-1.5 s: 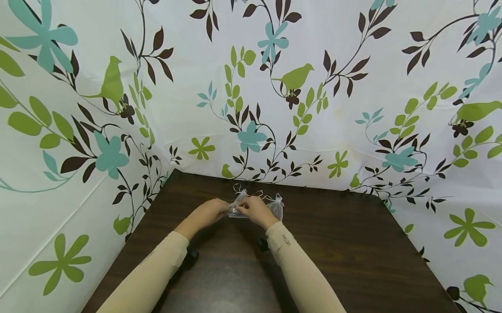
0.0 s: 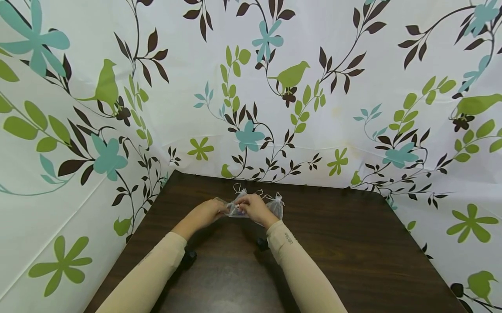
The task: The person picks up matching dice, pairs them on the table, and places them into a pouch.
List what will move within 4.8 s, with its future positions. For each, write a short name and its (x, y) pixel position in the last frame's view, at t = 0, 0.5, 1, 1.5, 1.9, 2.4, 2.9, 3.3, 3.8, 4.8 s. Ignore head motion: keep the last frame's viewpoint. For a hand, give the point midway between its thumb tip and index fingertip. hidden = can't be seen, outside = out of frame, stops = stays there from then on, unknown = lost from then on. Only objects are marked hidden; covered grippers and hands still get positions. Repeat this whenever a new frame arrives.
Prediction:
sheer white drawstring pouch: (228, 209) (230, 209) (231, 209) (231, 209) (230, 208) (221, 205) stops
pair of white dice: (237, 206) (235, 207) (233, 209) hidden hidden hidden hidden hidden hidden (221, 208)
left hand: (223, 218) (224, 218) (224, 219) (223, 218) (223, 218) (218, 205) (211, 206) (207, 205) (204, 204) (199, 203)

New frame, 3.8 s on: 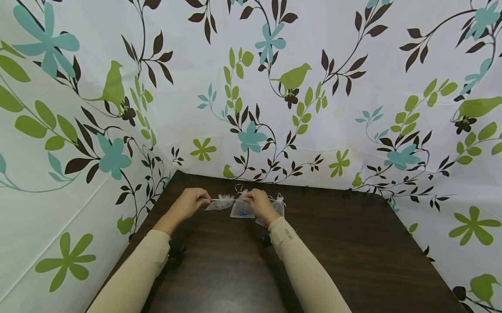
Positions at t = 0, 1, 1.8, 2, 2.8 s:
sheer white drawstring pouch: (220, 204) (220, 205) (213, 210) stops
pair of white dice: hidden (223, 208) (216, 220) stops
left hand: (206, 204) (201, 203) (201, 189) (199, 188) (202, 203)
right hand: (240, 202) (242, 201) (236, 196) (233, 196) (219, 214)

